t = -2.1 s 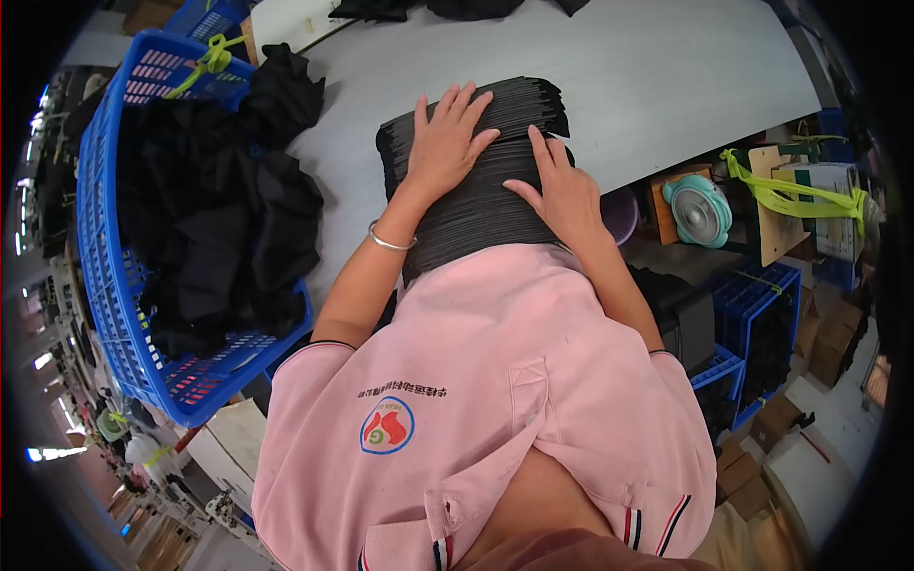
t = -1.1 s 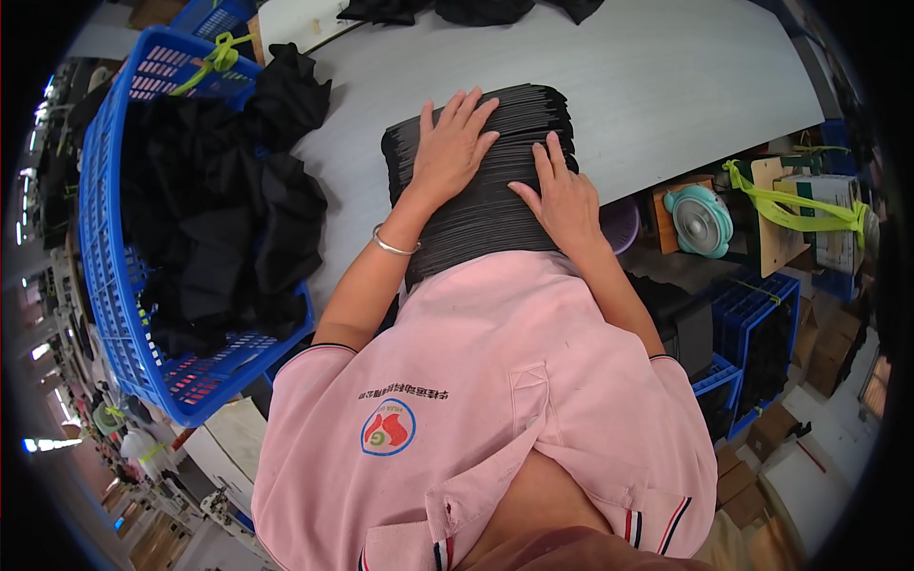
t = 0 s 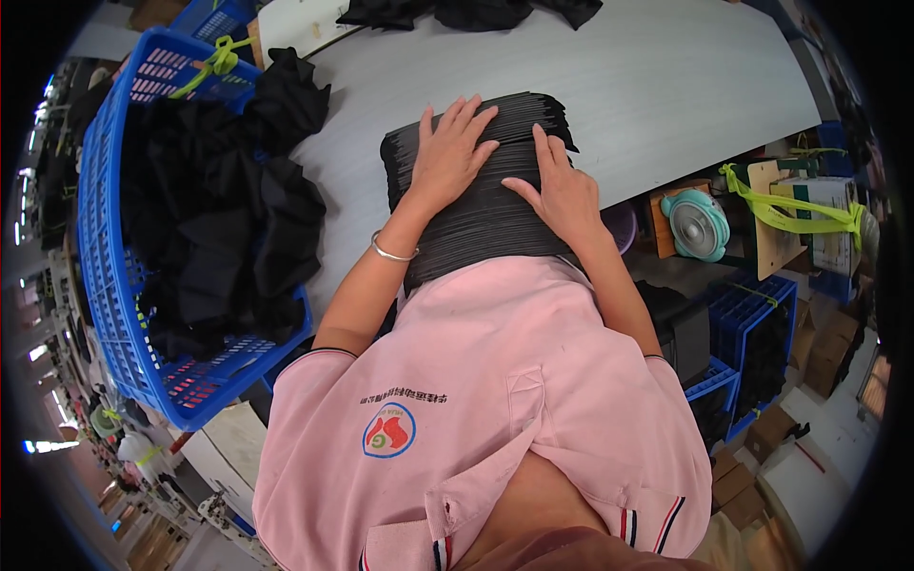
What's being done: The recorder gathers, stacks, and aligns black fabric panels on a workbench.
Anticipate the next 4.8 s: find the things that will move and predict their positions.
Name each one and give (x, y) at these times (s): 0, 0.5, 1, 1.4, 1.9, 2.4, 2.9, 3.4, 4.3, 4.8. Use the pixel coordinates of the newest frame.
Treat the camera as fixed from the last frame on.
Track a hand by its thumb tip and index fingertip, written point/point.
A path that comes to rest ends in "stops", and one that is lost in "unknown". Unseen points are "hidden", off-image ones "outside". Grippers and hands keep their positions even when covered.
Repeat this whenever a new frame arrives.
thick stack of black fabric panels: (481, 193) (482, 194) (482, 193) (482, 196) (477, 198) (476, 199) (469, 199) (467, 183) (604, 86) (603, 79)
thin bundle of black fabric panels: hidden hidden hidden hidden (468, 107) (395, 109) (370, 104) stops
thick stack of black panels with jagged ends: (676, 331) (676, 331) (676, 331) (676, 331) (676, 331) (676, 331) (676, 331) (676, 331) (676, 331) (653, 349)
right hand: (507, 182)/(541, 129) (506, 179)/(541, 138) (508, 178)/(541, 143) (503, 167)/(538, 121) (511, 164)/(539, 131) (511, 166)/(542, 133) (549, 180)/(575, 162) (496, 240)/(476, 238) (615, 293)/(608, 286) (618, 347)/(616, 337)

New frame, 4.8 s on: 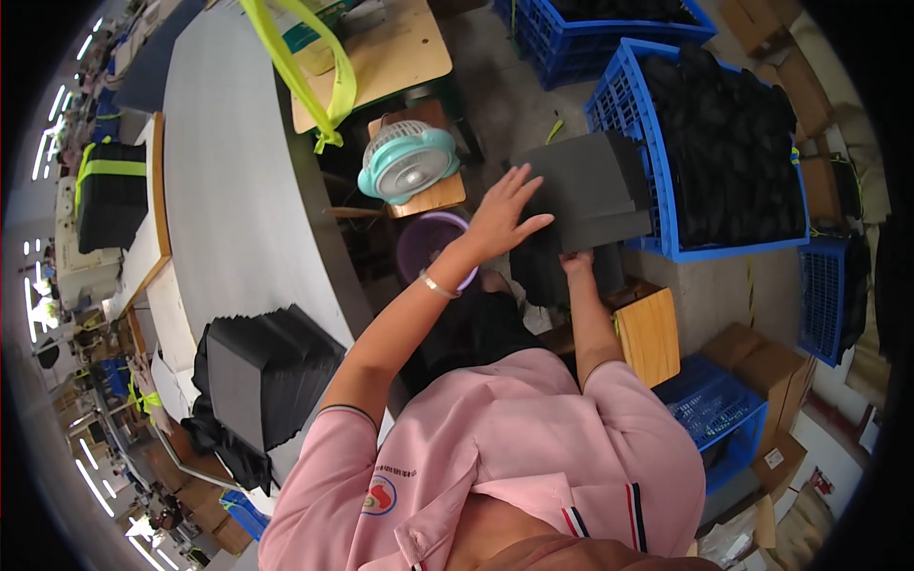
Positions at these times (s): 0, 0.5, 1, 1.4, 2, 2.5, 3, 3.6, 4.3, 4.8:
thick stack of black fabric panels: (269, 374) (269, 374) (269, 374) (269, 374) (269, 374) (269, 374) (269, 374) (269, 374) (244, 402) (245, 375)
thick stack of black panels with jagged ends: (583, 197) (580, 198) (580, 238) (513, 300) (353, 487) (375, 471) (367, 452) (365, 445) (364, 453) (360, 460)
left hand: (549, 221)/(538, 178) (563, 229)/(571, 194) (568, 294)/(576, 256) (511, 401)/(511, 378) (428, 509)/(414, 483) (389, 506)/(345, 507) (314, 517)/(308, 490) (305, 486)/(312, 459) (309, 484)/(321, 468) (302, 482)/(302, 471)
right hand: (584, 230)/(573, 228) (588, 222)/(574, 208) (557, 219)/(535, 210) (468, 243)/(446, 242) (277, 472)/(289, 436) (334, 471)/(328, 445) (287, 361)/(298, 376) (292, 383)/(307, 378) (239, 395)/(200, 392) (252, 388)/(215, 366)

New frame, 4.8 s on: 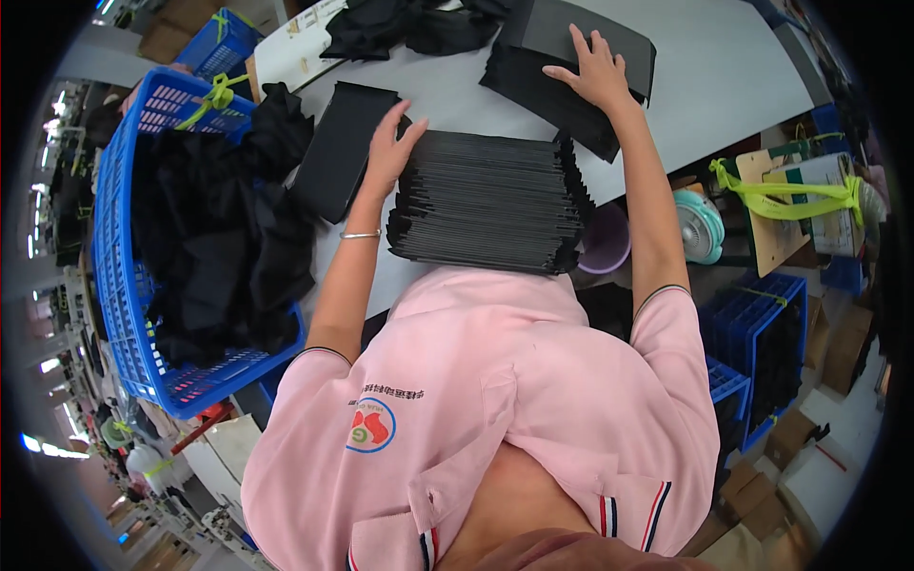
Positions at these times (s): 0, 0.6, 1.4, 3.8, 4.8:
thick stack of black fabric panels: (568, 69) (564, 101) stops
left hand: (421, 117)/(419, 112) (475, 164)/(455, 132) (479, 189)/(457, 136) stops
right hand: (548, 71)/(574, 34) (570, 169)/(567, 147) (575, 254)/(592, 222) (549, 275)/(532, 241) (543, 269)/(532, 243)

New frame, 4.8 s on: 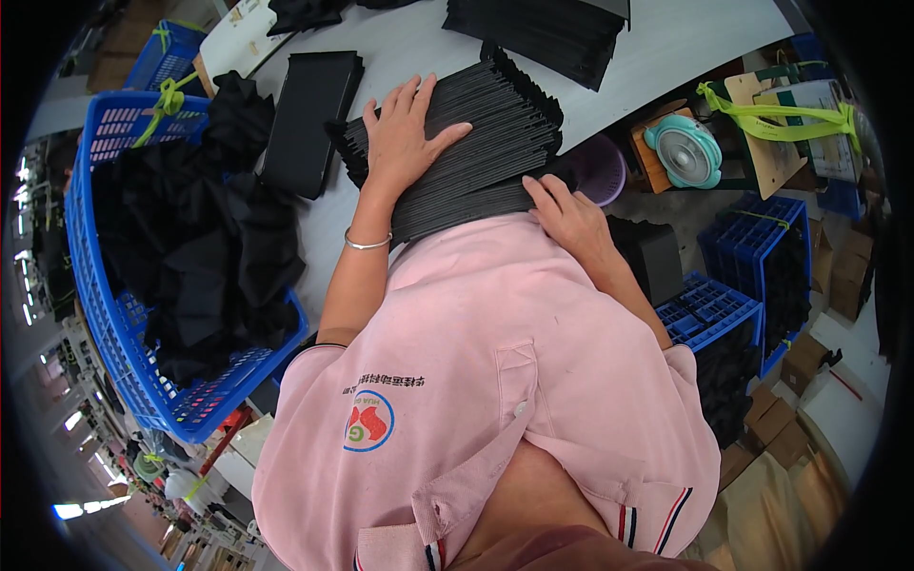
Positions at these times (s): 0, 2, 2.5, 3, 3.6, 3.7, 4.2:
right hand: (544, 207)/(529, 180) (531, 211)/(529, 160) (530, 209)/(530, 169) (531, 207)/(530, 168) (524, 209)/(528, 147) (523, 209)/(528, 148) (527, 206)/(534, 157)

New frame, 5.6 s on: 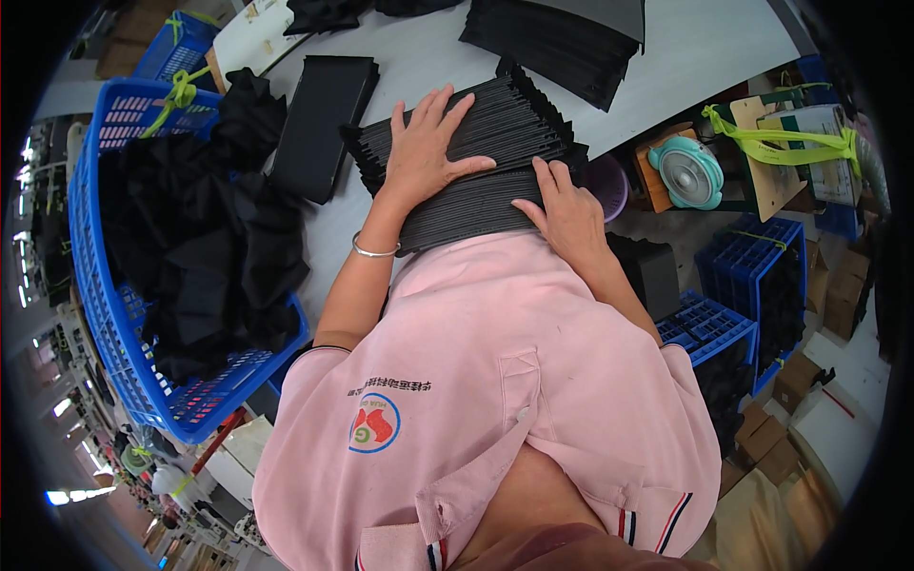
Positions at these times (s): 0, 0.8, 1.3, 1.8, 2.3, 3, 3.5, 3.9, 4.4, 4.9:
right hand: (516, 205)/(539, 161) (518, 204)/(536, 170) (509, 202)/(531, 152) (510, 198)/(533, 161) (510, 199)/(533, 161) (506, 190)/(530, 152) (507, 189)/(530, 152) (495, 184)/(521, 133) (498, 182)/(522, 140) (501, 178)/(523, 146)

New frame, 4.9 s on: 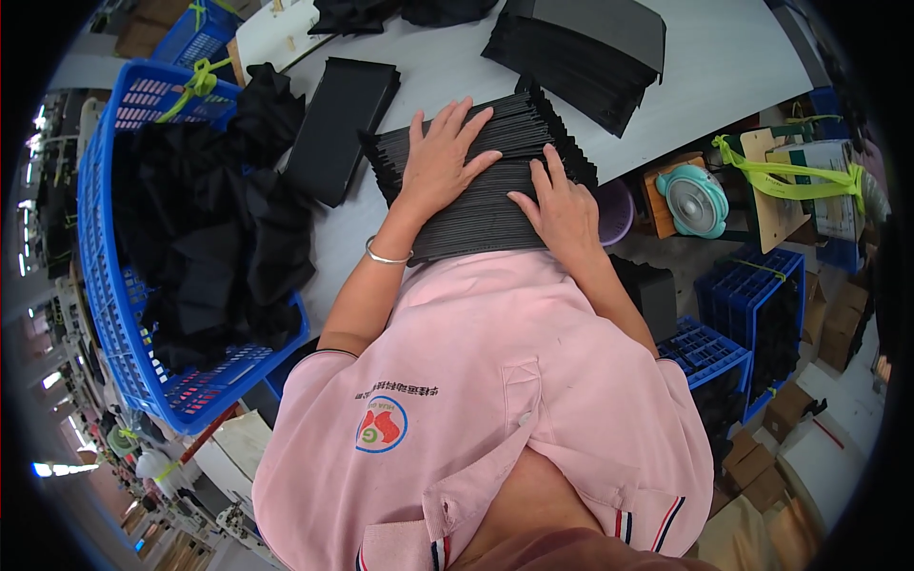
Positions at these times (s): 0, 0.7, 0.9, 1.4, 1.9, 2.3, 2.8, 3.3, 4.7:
right hand: (513, 196)/(537, 166) (508, 191)/(538, 147) (509, 189)/(538, 150) (512, 185)/(535, 161) (503, 177)/(528, 133) (506, 178)/(529, 141) (508, 177)/(530, 146) (498, 171)/(523, 127) (499, 168)/(525, 134)

